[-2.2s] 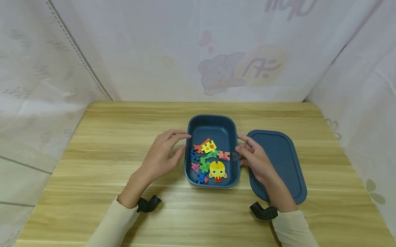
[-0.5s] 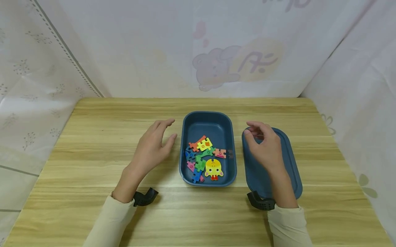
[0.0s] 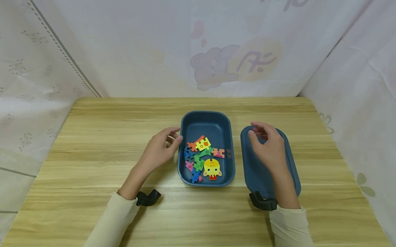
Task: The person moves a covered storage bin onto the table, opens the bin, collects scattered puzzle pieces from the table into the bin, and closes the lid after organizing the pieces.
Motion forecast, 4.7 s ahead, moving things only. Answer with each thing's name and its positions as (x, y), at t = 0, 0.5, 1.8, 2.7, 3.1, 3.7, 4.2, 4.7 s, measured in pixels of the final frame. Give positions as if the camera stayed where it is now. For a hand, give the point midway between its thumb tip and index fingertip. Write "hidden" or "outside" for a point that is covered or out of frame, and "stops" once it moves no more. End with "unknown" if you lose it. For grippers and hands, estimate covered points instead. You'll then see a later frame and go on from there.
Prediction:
blue storage bin lid: (270, 161) (270, 161) (270, 161) (268, 164) (267, 161) (271, 151) (252, 151) (232, 148)
right hand: (259, 128) (266, 131) (296, 145) (301, 149) (299, 147) (304, 136) (281, 133) (264, 131)

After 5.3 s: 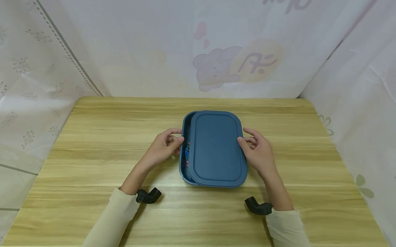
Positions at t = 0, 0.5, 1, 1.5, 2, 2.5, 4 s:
blue storage bin lid: (217, 148) (209, 146) stops
left hand: (190, 135) (191, 136) (191, 136) (191, 137) (191, 135) (204, 143) (211, 127)
right hand: (248, 133) (240, 135) (237, 135) (235, 135) (236, 135) (231, 141) (218, 125)

